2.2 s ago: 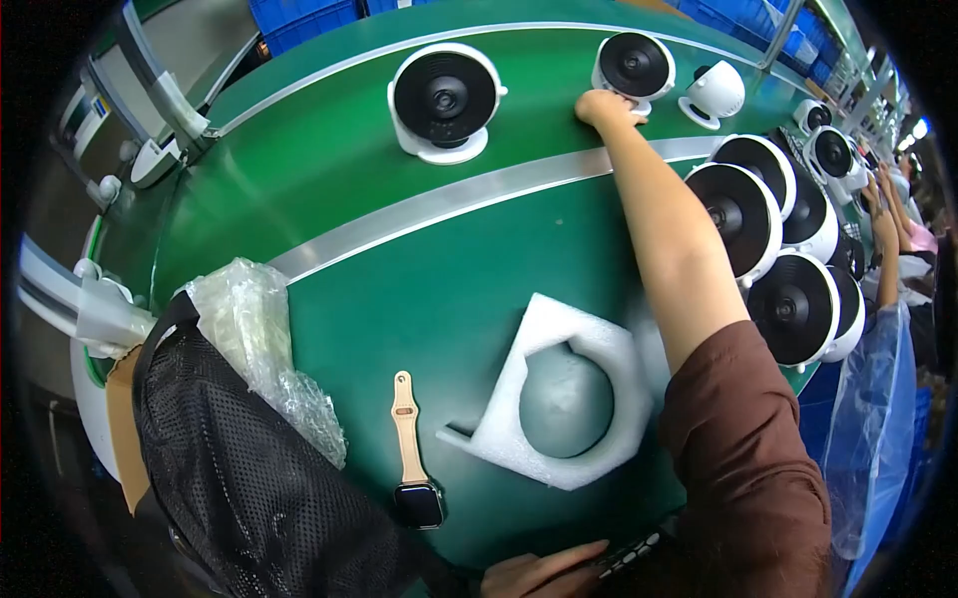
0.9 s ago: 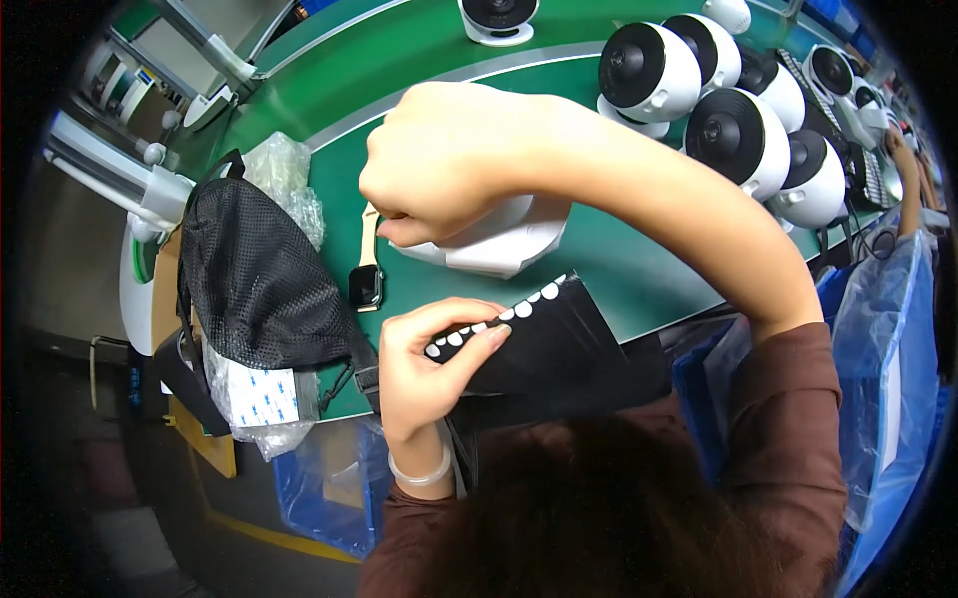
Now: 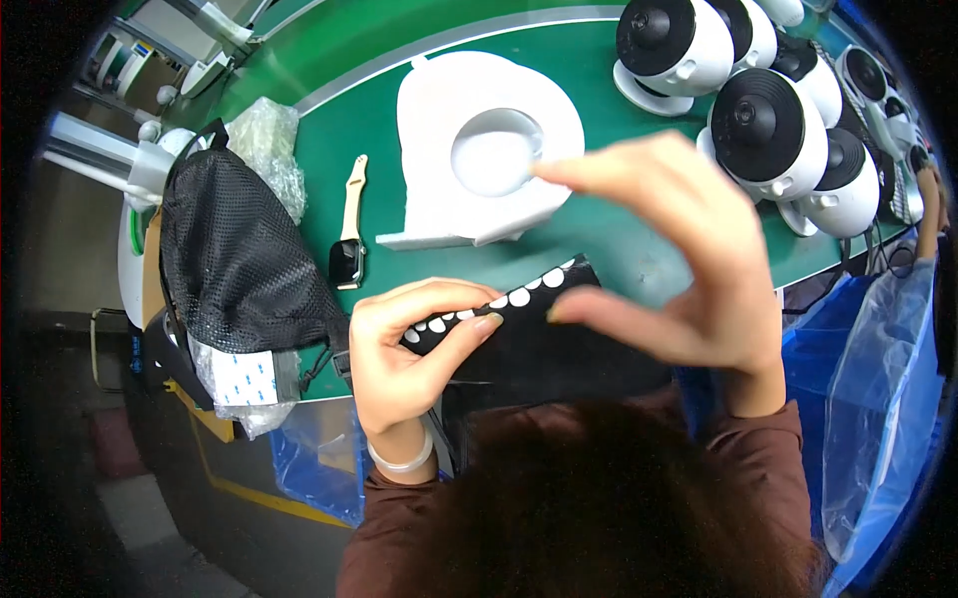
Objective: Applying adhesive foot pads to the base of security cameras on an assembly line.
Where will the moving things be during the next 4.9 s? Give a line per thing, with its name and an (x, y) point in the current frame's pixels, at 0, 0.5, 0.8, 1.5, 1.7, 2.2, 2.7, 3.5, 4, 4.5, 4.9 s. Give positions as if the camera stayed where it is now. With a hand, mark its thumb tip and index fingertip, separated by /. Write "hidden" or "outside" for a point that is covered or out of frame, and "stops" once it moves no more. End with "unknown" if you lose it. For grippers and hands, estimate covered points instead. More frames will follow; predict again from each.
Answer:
black sheet of adhesive pads: (524, 332) (556, 341) (557, 333) (549, 333) (555, 341) (548, 342) (515, 334) (514, 298) (514, 307) (498, 338) (512, 340)
small black round foot pad: hidden hidden hidden hidden hidden hidden (485, 213) (475, 219) (460, 209) (445, 225) (445, 225)
left hand: (486, 320)/(487, 301) (513, 327)/(520, 296) (516, 320)/(517, 295) (499, 314)/(490, 300) (502, 320)/(489, 301) (514, 322)/(506, 309) (476, 308)/(463, 287) (480, 262)/(473, 240) (475, 270)/(467, 249) (463, 319)/(459, 298) (471, 318)/(472, 302)
right hand: (587, 293)/(573, 176) (648, 316)/(647, 279) (652, 289)/(650, 266) (595, 307)/(600, 276) (590, 308)/(593, 283) (601, 288)/(608, 279) (528, 203)/(523, 185) (499, 208)/(494, 191) (482, 189)/(489, 176) (522, 301)/(511, 283) (533, 299)/(533, 281)

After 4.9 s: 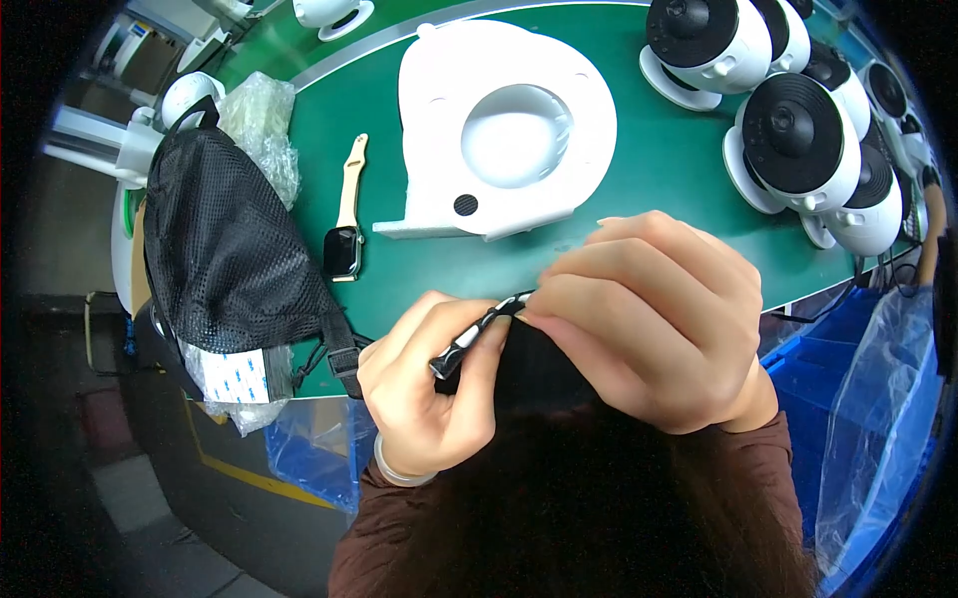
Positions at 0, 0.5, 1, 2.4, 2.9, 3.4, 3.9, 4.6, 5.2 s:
black sheet of adhesive pads: (531, 351) (549, 321) (556, 307) (553, 369) (549, 326) (567, 303) (567, 308) (526, 374) (522, 322)
small black round foot pad: hidden (610, 182) (587, 178) (583, 173) (583, 173) (583, 173) (583, 173) (583, 173) hidden
left hand: (484, 322)/(487, 306) (476, 289)/(471, 265) (493, 266)/(485, 230) (497, 335)/(494, 327) (464, 289)/(466, 280) (486, 262)/(474, 251) (488, 267)/(477, 257) (477, 327)/(483, 316) (443, 287)/(438, 286)
right hand: (557, 307)/(563, 291) (637, 178)/(638, 163) (603, 173)/(606, 161) (575, 313)/(584, 298) (630, 149)/(635, 130) (602, 86)/(599, 84) (596, 86)/(611, 63) (538, 321)/(528, 302) (551, 222)/(536, 209)

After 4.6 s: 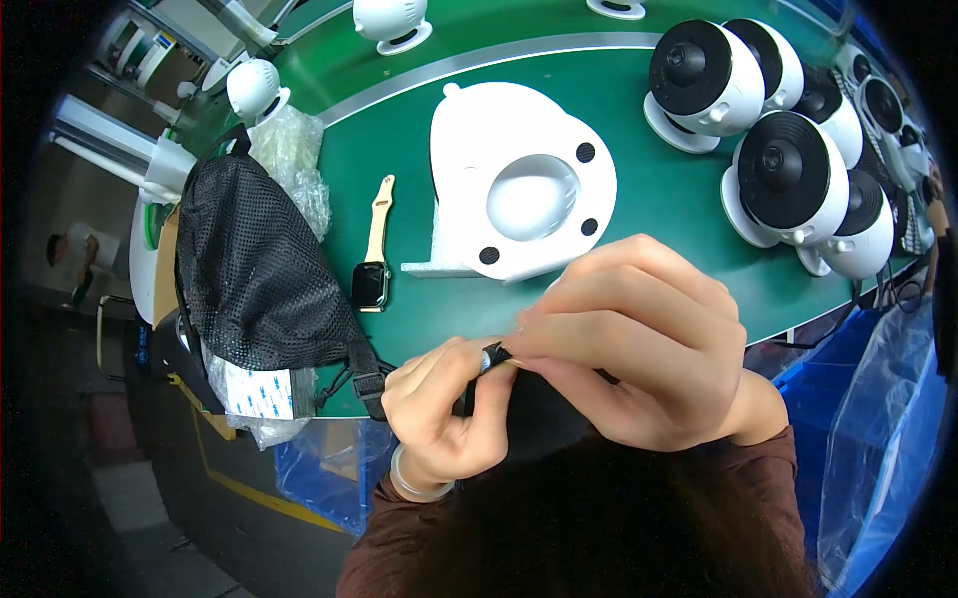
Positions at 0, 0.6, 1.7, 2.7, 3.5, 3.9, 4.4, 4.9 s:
white round camera with black face: (521, 179) (521, 179) (520, 174) outside outside outside outside outside
white round camera with black face: (256, 90) (256, 90) (256, 90) (256, 90) (256, 90) (256, 90) (256, 90) outside
black sheet of adhesive pads: (536, 396) (533, 353) (554, 336) (541, 358) (561, 389) (572, 397) (559, 390) (559, 391)
left hand: (494, 356)/(500, 347) (464, 321)/(459, 320) (487, 303)/(474, 300) (451, 362)/(458, 339) (474, 386)/(475, 372) (482, 392)/(483, 379) (482, 389)/(487, 375) (474, 385)/(479, 365)
right hand: (547, 351)/(538, 335) (558, 270)/(546, 261) (513, 165)/(535, 148) (521, 10)/(501, 11) outside outside outside (452, 21)/outside

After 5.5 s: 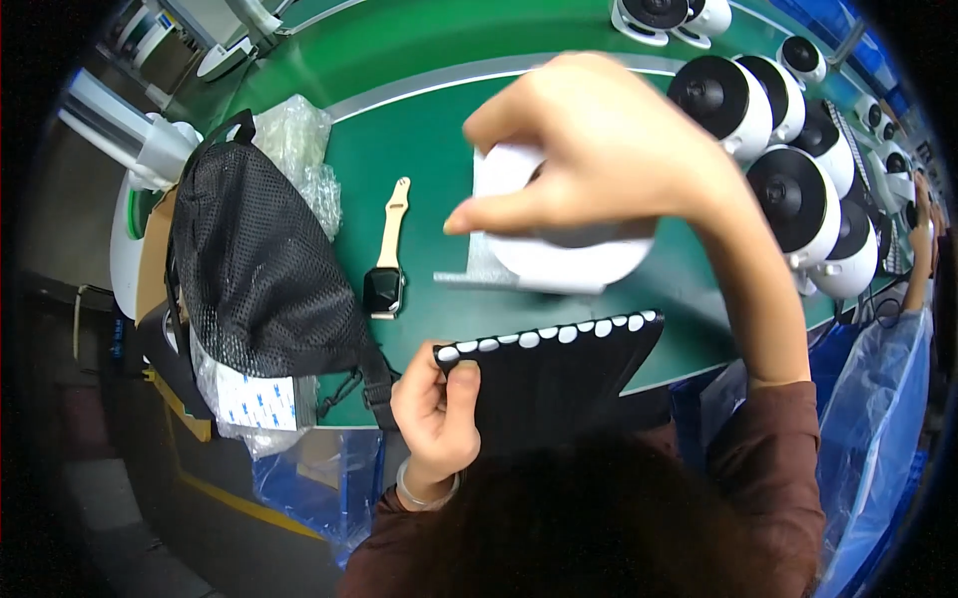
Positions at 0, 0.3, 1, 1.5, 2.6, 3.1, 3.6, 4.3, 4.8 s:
white round camera with black face: (557, 217) (542, 200) (542, 200) (542, 200) (587, 196) (586, 199) (575, 199) (580, 208) (581, 211)
black sheet of adhesive pads: (546, 377) (551, 390) (627, 410) (632, 416) (593, 372) (591, 377) (575, 393) (603, 396) (607, 366)
small black round foot pad: hidden hidden hidden hidden (557, 269) (551, 266) (532, 265) (524, 266) (524, 266)
left hand: (465, 367)/(467, 335) (456, 377)/(457, 345) (574, 396)/(581, 380) (568, 392)/(583, 382) (567, 333)/(572, 308) (569, 333)/(574, 307) (528, 371)/(535, 358) (548, 361)/(549, 350) (553, 328)/(552, 303)
right hand: (458, 212)/(530, 149) (553, 332)/(524, 206) (626, 404)/(638, 375) (645, 384)/(654, 373) (593, 267)/(594, 256) (587, 266)/(592, 254) (615, 314)/(562, 286) (624, 362)/(637, 354) (666, 259)/(667, 246)

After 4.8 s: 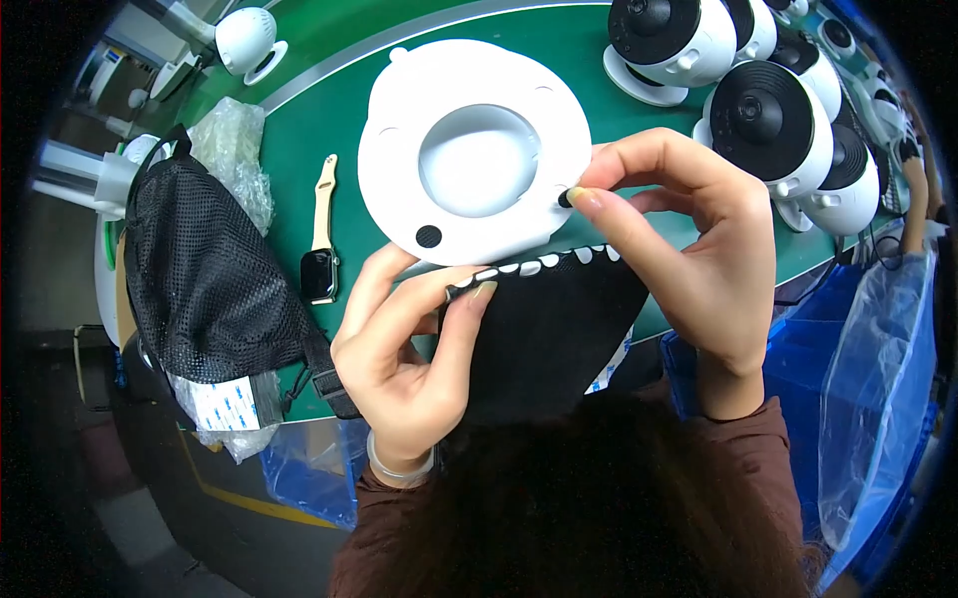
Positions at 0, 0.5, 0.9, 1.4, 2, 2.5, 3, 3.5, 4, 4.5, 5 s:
black sheet of adhesive pads: (546, 329) (542, 330) (539, 330) (531, 369) (534, 375) (532, 313) (529, 311) (519, 314) (500, 383) (503, 379) (510, 336)
small black round foot pad: hidden hidden hidden hidden hidden (564, 100) (544, 104) stops
left hand: (477, 291)/(467, 263) (477, 291)/(466, 266) (458, 316)/(450, 296) (485, 357)/(490, 330) (484, 344)/(488, 326) (456, 298)/(449, 270) (459, 293)/(449, 268) (449, 316)/(441, 289) (464, 371)/(467, 337) (460, 358)/(459, 328) (467, 307)/(466, 273)
right hand: (596, 191)/(596, 175) (587, 194)/(589, 181) (627, 167)/(628, 106) (574, 345)/(576, 319) (577, 330)/(580, 326) (596, 86)/(591, 84) (567, 94)/(574, 88) (593, 91)/(590, 50) (555, 355)/(543, 328) (557, 337)/(562, 324) (472, 123)/(481, 108)

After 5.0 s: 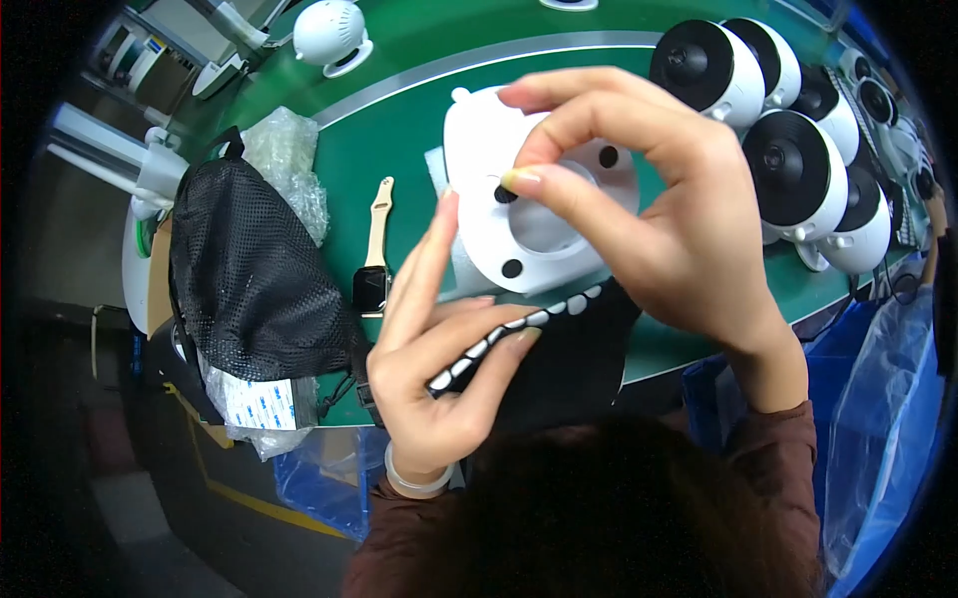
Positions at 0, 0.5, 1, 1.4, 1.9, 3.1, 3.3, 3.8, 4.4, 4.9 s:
white round camera with black face: (536, 190) (528, 190) (517, 185) (342, 84) (329, 49) outside outside outside outside hidden
white round camera with black face: (331, 36) (331, 36) (331, 36) (331, 36) (331, 36) outside outside (559, 202) stops
black sheet of adhesive pads: (557, 359) (552, 360) (549, 352) (506, 378) (552, 390) (529, 369) (561, 385) (570, 377) (565, 384) (531, 356)
left hand: (519, 331)/(523, 301) (521, 331)/(527, 309) (510, 338)/(515, 307) (474, 385)/(465, 357) (490, 409)/(486, 386) (489, 371)/(489, 349) (523, 377)/(526, 355) (532, 359)/(535, 339) (505, 358)/(503, 337) (487, 335)/(478, 319)
right hand: (544, 174)/(551, 160) (521, 174)/(535, 165) (486, 167)/(497, 146) (348, 80)/(346, 63) (397, 58)/(380, 63) outside outside (484, 238)/(527, 183) (628, 341)/(645, 330) (630, 372)/(639, 371)

